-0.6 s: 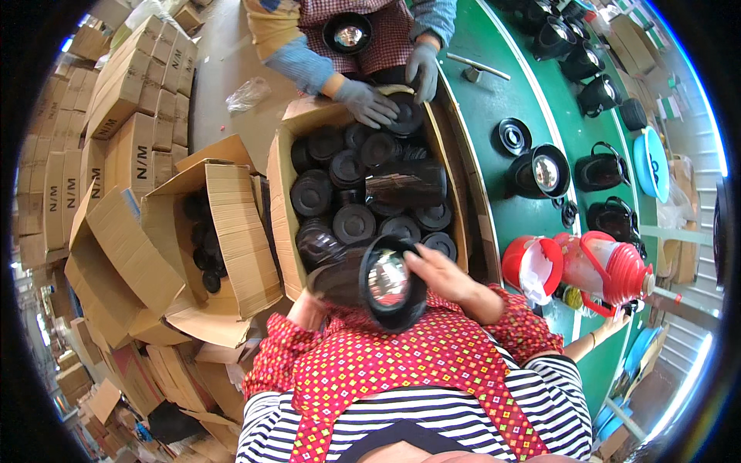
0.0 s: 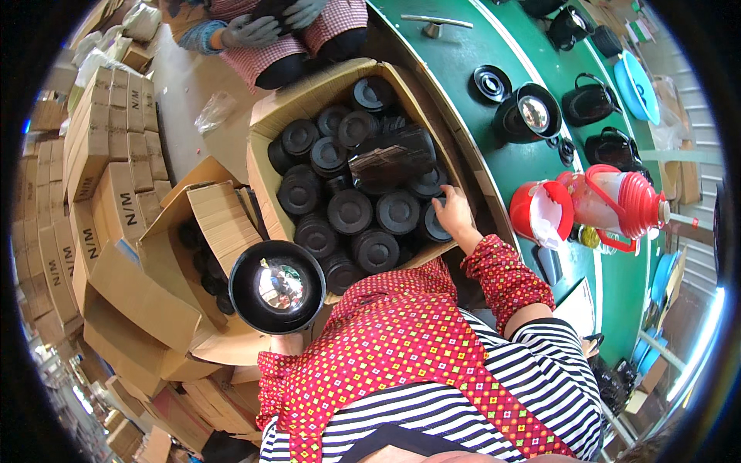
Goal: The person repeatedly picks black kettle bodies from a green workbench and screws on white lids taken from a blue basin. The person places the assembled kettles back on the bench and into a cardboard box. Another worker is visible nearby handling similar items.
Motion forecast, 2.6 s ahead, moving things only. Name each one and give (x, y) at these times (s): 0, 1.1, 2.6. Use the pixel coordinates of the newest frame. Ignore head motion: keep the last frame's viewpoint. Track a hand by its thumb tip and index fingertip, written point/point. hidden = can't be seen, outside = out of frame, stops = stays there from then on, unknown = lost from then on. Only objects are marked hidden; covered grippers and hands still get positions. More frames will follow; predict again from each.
black kettle body with silver liner: (277, 287) (312, 169) (342, 300)
round black plastic lid: (426, 183) (431, 176) (418, 353)
left hand: (268, 292)/(287, 269) (309, 172)/(320, 163) unknown
right hand: (433, 198)/(443, 185) (402, 200)/(415, 168) (425, 343)/(417, 254)

